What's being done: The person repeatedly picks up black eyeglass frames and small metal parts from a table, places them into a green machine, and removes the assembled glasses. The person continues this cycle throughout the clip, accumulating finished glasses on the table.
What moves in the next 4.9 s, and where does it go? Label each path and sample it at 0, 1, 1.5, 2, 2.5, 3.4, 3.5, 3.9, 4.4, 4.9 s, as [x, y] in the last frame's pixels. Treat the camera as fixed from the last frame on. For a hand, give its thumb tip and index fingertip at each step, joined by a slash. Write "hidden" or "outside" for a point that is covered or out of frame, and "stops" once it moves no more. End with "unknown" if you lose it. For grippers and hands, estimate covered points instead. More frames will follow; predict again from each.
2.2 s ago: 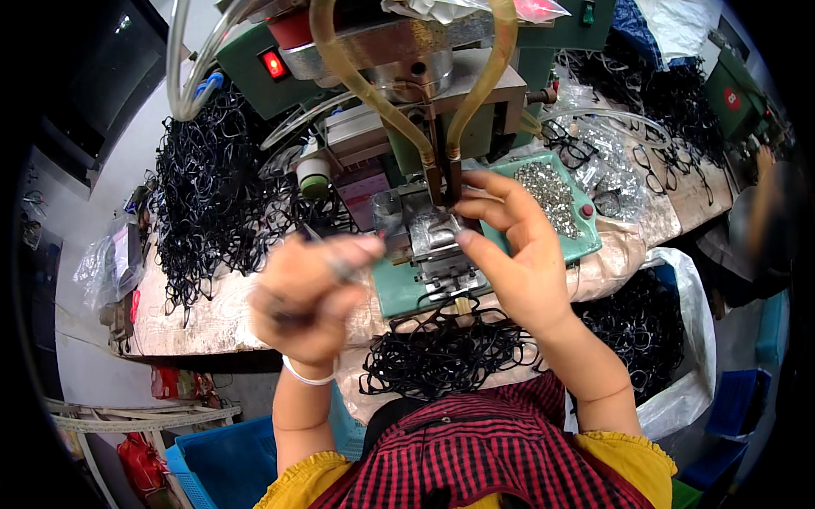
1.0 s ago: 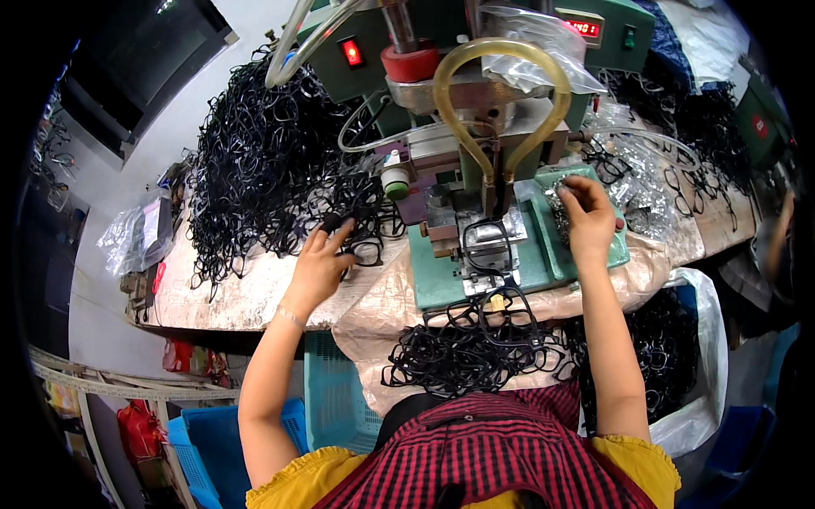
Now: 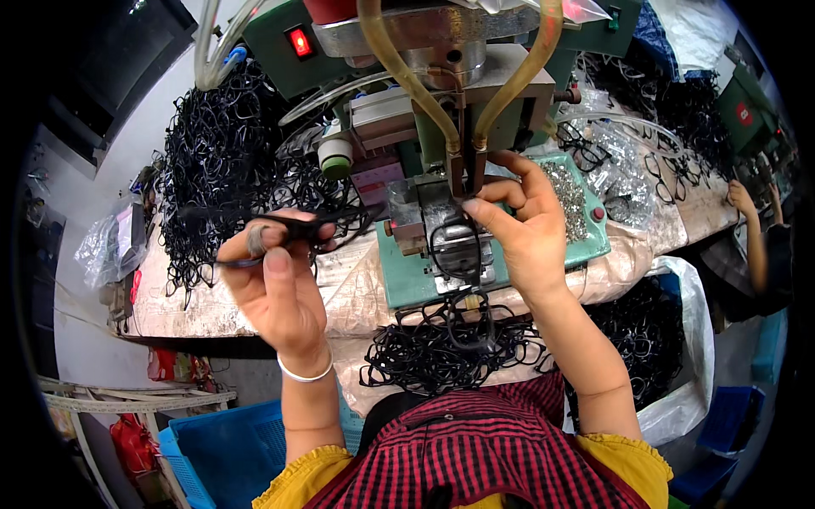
black eyeglass frame: [290, 229] [464, 287] [464, 287] [464, 287] [464, 287] hidden hidden hidden hidden hidden
black eyeglass frame: hidden hidden hidden [218, 181] [284, 258] [469, 283] stops
black eyeglass frame: hidden hidden hidden hidden hidden hidden hidden [298, 260] [303, 278] [321, 258]
left hand: [276, 243]/[271, 233] [385, 353]/[383, 336] [302, 232]/[313, 223] [207, 172]/[221, 167] [236, 238]/[288, 236] [449, 295]/[490, 326] [405, 352]/[407, 338] [330, 278]/[313, 272] [295, 261]/[299, 274] [305, 252]/[320, 267]
right hand: [472, 206]/[490, 159] [576, 202]/[572, 193] [547, 188]/[548, 178] [531, 219]/[530, 204] [474, 205]/[492, 158] [561, 202]/[560, 195] [584, 204]/[579, 194] [540, 178]/[539, 170] [556, 238]/[557, 226] [478, 205]/[497, 168]

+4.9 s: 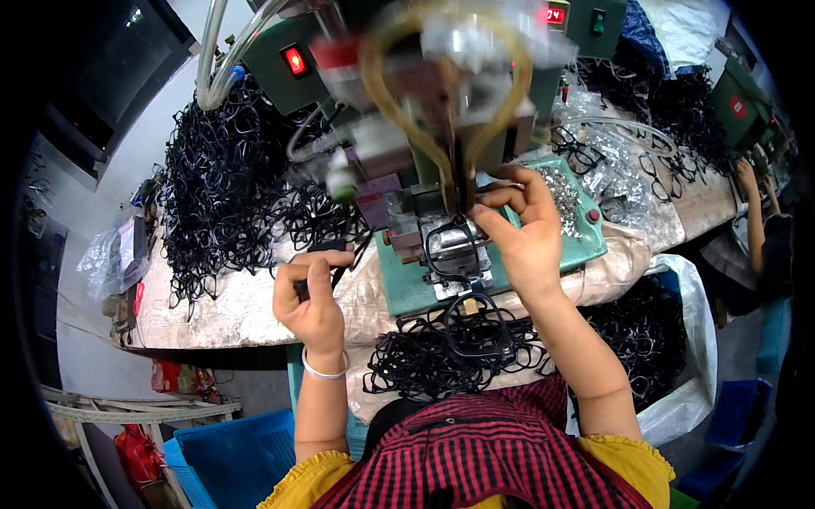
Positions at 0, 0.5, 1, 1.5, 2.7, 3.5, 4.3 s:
black eyeglass frame: [326, 265] [463, 269] [478, 281] [477, 278] hidden hidden hidden
black eyeglass frame: hidden [296, 278] [296, 278] [307, 275] [278, 258] [475, 284] [475, 284]
black eyeglass frame: hidden hidden hidden hidden hidden [250, 276] [267, 272]
left hand: [311, 258]/[325, 273] [520, 335]/[492, 330] [486, 370]/[460, 344] [313, 268]/[296, 265] [255, 272]/[257, 256] [420, 299]/[417, 281] [259, 271]/[267, 256]
right hand: [477, 211]/[494, 174] [538, 214]/[538, 198] [547, 197]/[547, 185] [533, 186]/[532, 177] [462, 219]/[476, 175] [558, 206]/[558, 199] [601, 259]/[603, 251]

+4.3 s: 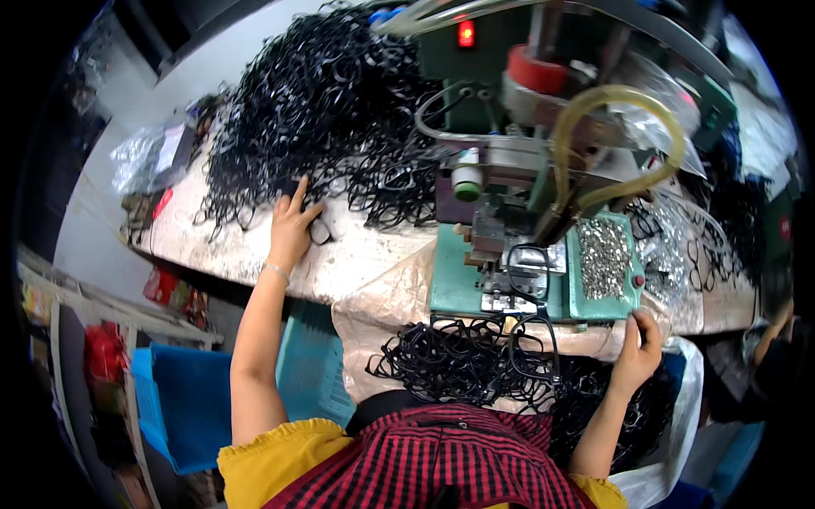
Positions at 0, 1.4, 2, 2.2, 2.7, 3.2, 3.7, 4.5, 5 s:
black eyeglass frame: [312, 223] [535, 305] [533, 309] [533, 309] [533, 309] [533, 309] hidden hidden hidden
black eyeglass frame: hidden hidden hidden hidden hidden [373, 177] [349, 198] [534, 311] [529, 310]
left hand: [304, 219]/[317, 207] [548, 289]/[555, 308] [446, 261]/[433, 239] [449, 224]/[431, 194] [393, 193]/[376, 182] [380, 191]/[370, 188] [329, 190]/[337, 180] [516, 328]/[545, 316] [380, 165]/[374, 162]
right hand: [632, 322]/[636, 315] [616, 249]/[619, 246] [621, 280]/[625, 270] [606, 258]/[609, 248] [626, 304]/[630, 298] [555, 238]/[576, 214] [566, 290]/[585, 244] [592, 249]/[593, 240] [589, 248]/[592, 236]

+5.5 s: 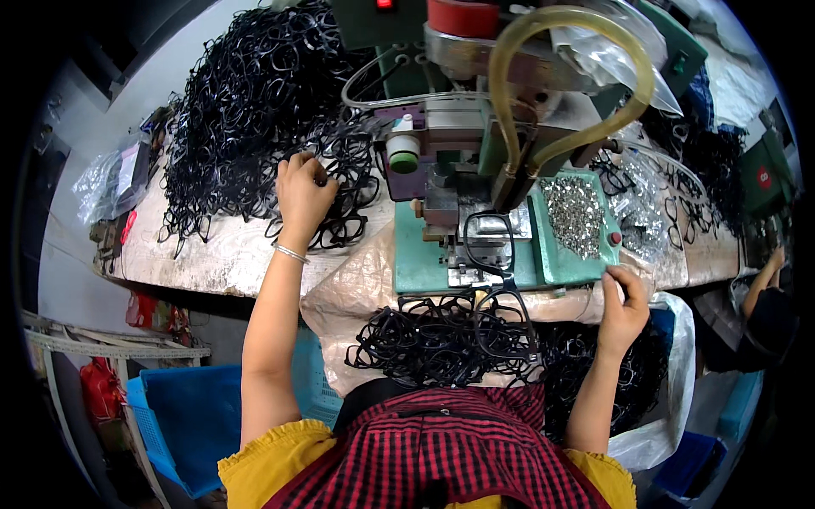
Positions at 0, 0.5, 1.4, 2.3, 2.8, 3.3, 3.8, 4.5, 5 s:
black eyeglass frame: hidden [295, 204] [490, 279] [491, 282] [491, 282] hidden hidden hidden hidden
black eyeglass frame: hidden hidden hidden hidden [330, 201] [338, 136] [497, 280] [487, 281] [487, 281]
left hand: [331, 182]/[322, 177] [289, 196]/[297, 193] [491, 303]/[505, 288] [314, 186]/[305, 184] [318, 196]/[325, 191] [339, 170]/[346, 142] [494, 300]/[508, 283] [306, 216]/[299, 209] [266, 187]/[256, 202]
right hand: [607, 280]/[611, 272] [516, 204]/[538, 175] [576, 213]/[580, 209] [596, 247]/[598, 241] [525, 200]/[532, 184] [506, 205]/[528, 162] [572, 225]/[577, 221] [577, 211]/[579, 205] [586, 203]/[587, 195]

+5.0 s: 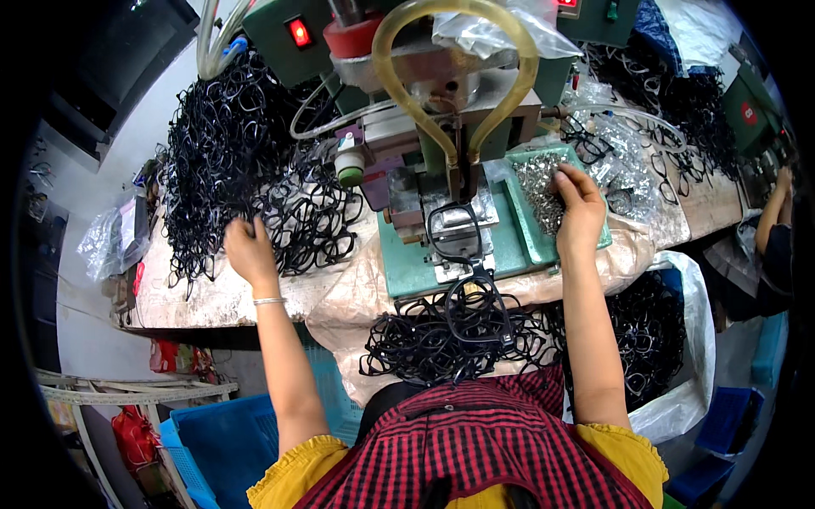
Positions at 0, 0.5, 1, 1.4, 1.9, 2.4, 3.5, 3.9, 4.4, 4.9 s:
black eyeglass frame: [247, 219] [277, 235] [458, 258] [467, 254] [480, 273] [480, 273] hidden hidden hidden hidden
black eyeglass frame: hidden hidden hidden hidden hidden [286, 204] [467, 269] stops
left hand: [259, 221]/[252, 235] [286, 221]/[288, 235] [506, 323]/[472, 323] [512, 315]/[488, 309] [240, 238]/[238, 230] [292, 219]/[289, 214] [468, 293]/[480, 281] [463, 302]/[471, 280] [266, 226]/[267, 208] [296, 228]/[294, 217]
right hand: [561, 178]/[561, 170] [481, 193]/[499, 151] [518, 198]/[519, 169] [533, 195]/[534, 189] [562, 180]/[560, 170] [605, 250]/[609, 242] [546, 200]/[549, 185] [522, 171]/[524, 160] [549, 168]/[543, 160] [590, 242]/[592, 233]

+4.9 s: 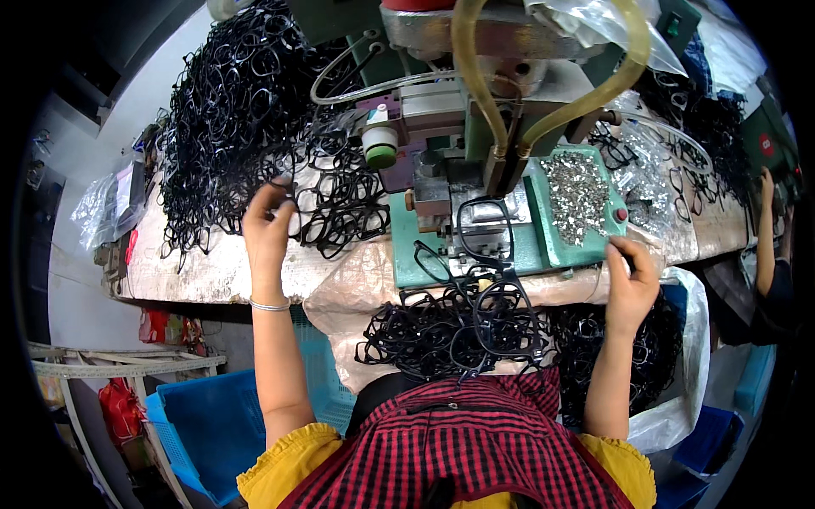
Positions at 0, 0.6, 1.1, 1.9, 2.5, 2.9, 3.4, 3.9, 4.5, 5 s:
black eyeglass frame: hidden [337, 202] [386, 239] [487, 279] [487, 279] [487, 279] [487, 279] hidden hidden hidden
black eyeglass frame: hidden hidden hidden hidden hidden [345, 216] [254, 189] [483, 278] [500, 264] [500, 264]
left hand: [296, 206]/[294, 193] [319, 208]/[344, 189] [403, 278]/[420, 258] [381, 211]/[366, 183] [333, 176]/[329, 168] [337, 222]/[348, 199] [254, 186]/[265, 184] [496, 245]/[508, 277] [411, 236]/[409, 236] [378, 179]/[347, 160]
right hand: [608, 249]/[612, 239] [503, 184]/[520, 146] [574, 204]/[578, 190] [575, 189]/[574, 181] [597, 219]/[598, 208] [536, 188]/[539, 164] [498, 187]/[514, 140] [571, 201]/[578, 195] [601, 204]/[601, 196] [572, 185]/[572, 173]

